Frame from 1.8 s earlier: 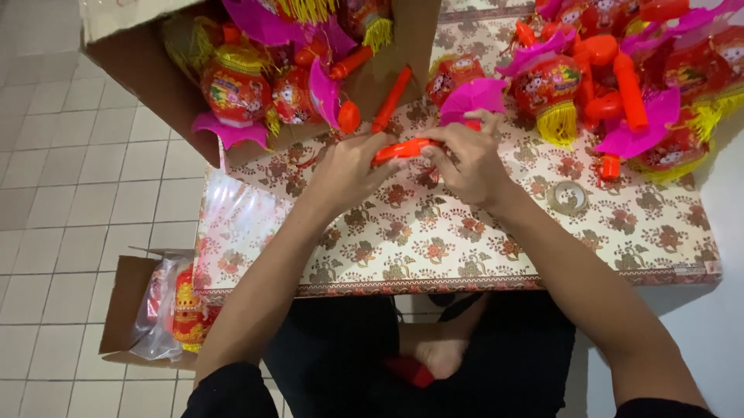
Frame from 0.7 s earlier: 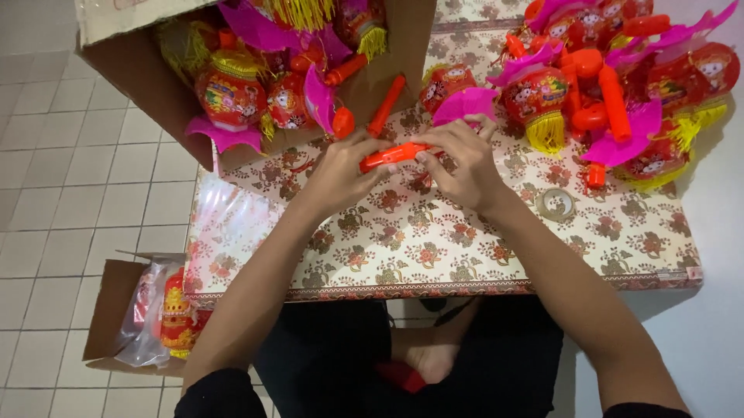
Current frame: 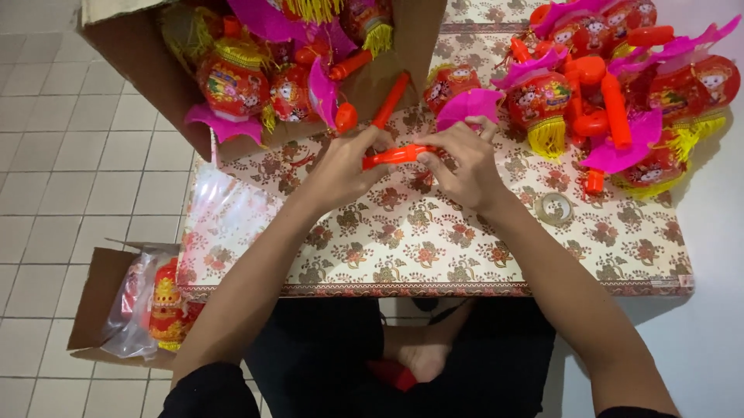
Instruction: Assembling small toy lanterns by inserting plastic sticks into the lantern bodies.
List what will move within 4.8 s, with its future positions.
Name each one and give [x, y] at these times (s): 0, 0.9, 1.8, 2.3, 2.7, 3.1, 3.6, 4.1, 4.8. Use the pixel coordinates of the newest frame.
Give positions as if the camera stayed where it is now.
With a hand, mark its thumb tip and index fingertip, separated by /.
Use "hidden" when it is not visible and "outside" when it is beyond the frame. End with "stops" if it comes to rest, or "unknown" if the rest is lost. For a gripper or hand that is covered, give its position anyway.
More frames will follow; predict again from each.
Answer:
red toy lantern with pink roof and stick handle: [458, 101] [461, 102] [428, 129] [417, 130] [410, 134] [392, 127] [392, 136] [366, 114] [373, 118]
left hand: [392, 173]/[394, 148] [396, 164]/[401, 149] [364, 123]/[347, 104] [406, 167]/[368, 126] [414, 190]/[374, 120] [400, 175]/[367, 125] [401, 164]/[371, 123] [365, 127]/[323, 97] [353, 123]/[313, 89]
right hand: [415, 154]/[415, 145] [416, 161]/[418, 149] [455, 133]/[452, 101] [415, 156]/[436, 106] [412, 158]/[429, 107] [429, 149]/[436, 129] [405, 159]/[404, 157] [418, 145]/[416, 149] [453, 120]/[445, 131]

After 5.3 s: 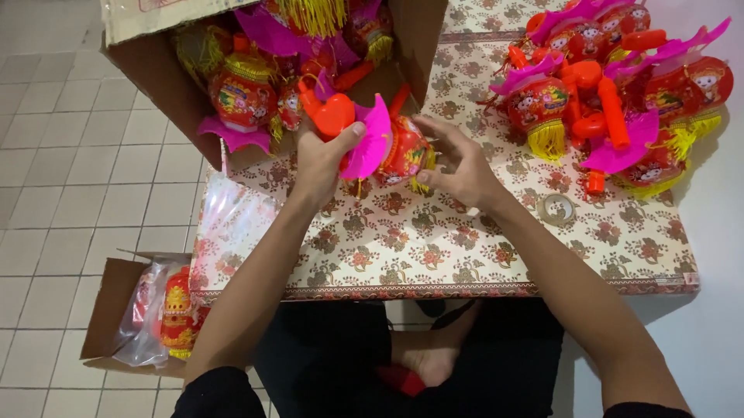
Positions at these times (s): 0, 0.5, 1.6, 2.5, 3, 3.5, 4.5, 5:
red toy lantern with pink roof and stick handle: [389, 145] [403, 125] [379, 114] [382, 116] [390, 120] [397, 126] [367, 103] [392, 124]
left hand: [365, 130]/[342, 109] [381, 176]/[348, 115] [360, 143]/[330, 119] [374, 143]/[340, 121] [390, 151]/[348, 120] [391, 150]/[365, 119] [339, 128]/[327, 131] [402, 146]/[354, 118]
right hand: [413, 182]/[417, 120] [440, 153]/[419, 130] [415, 169]/[409, 171] [398, 181]/[401, 192] [398, 174]/[415, 196] [402, 180]/[413, 193] [403, 177]/[407, 191] [442, 150]/[438, 131]

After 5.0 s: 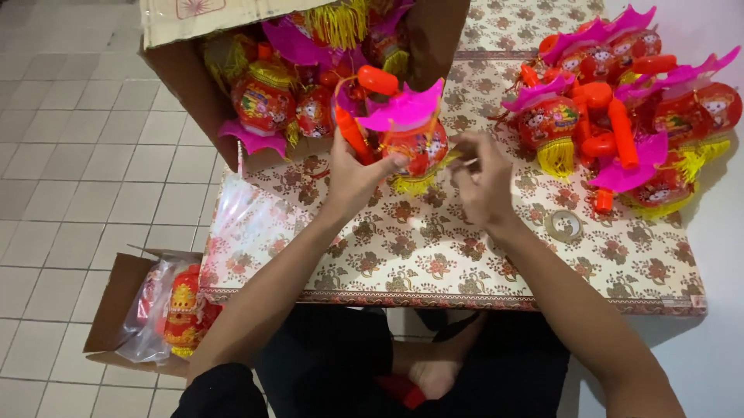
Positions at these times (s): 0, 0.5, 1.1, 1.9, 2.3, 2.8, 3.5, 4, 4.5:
red toy lantern with pink roof and stick handle: [409, 134] [410, 137] [396, 127] [427, 140] [421, 140] [407, 130] [424, 139] [418, 141] [405, 132]
left hand: [418, 155]/[372, 126] [423, 165]/[373, 130] [394, 148]/[349, 137] [415, 166]/[384, 145] [416, 167]/[376, 143] [396, 153]/[356, 140] [417, 184]/[378, 142] [406, 161]/[377, 143] [407, 142]/[366, 129]
right hand: [454, 162]/[451, 143] [433, 163]/[442, 160] [427, 169]/[432, 185] [455, 167]/[447, 123] [440, 166]/[457, 140] [447, 152]/[446, 163] [444, 166]/[452, 136] [450, 152]/[468, 124] [449, 158]/[439, 163]

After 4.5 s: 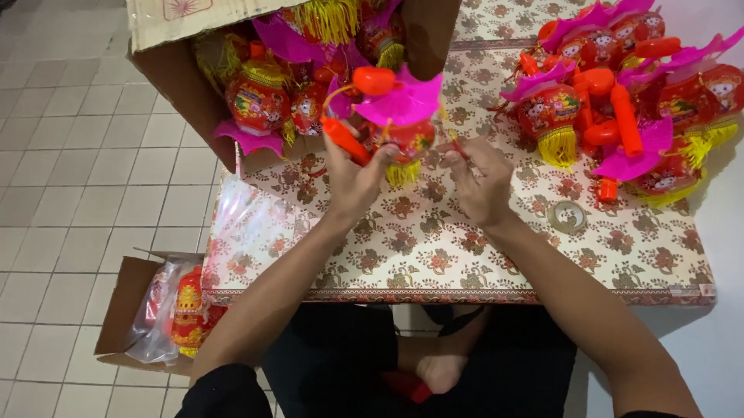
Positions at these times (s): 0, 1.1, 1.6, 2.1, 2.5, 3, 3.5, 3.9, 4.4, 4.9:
red toy lantern with pink roof and stick handle: [401, 127] [419, 128] [414, 126] [411, 126] [431, 131] [443, 132] [417, 130] [412, 126] [444, 133] [482, 127]
left hand: [403, 137]/[360, 125] [413, 181]/[381, 144] [408, 155]/[369, 140] [406, 160]/[365, 145] [414, 172]/[373, 144] [405, 159]/[383, 135] [410, 158]/[364, 128] [410, 157]/[365, 131] [379, 151]/[377, 129] [386, 138]/[403, 124]
right hand: [447, 152]/[437, 157] [432, 168]/[457, 150] [447, 163]/[452, 146] [429, 167]/[440, 168] [424, 171]/[467, 130] [462, 160]/[475, 127] [451, 158]/[484, 134] [429, 163]/[436, 165] [465, 146]/[467, 123] [523, 125]/[474, 124]

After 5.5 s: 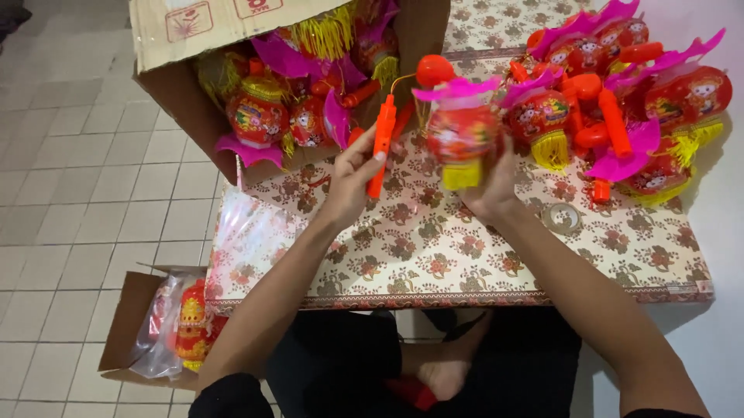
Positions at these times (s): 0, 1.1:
red toy lantern with pink roof and stick handle: [462, 125] [609, 104]
left hand: [383, 153]/[384, 121] [585, 121]/[567, 130]
right hand: [502, 127]/[472, 121] [605, 123]/[638, 97]

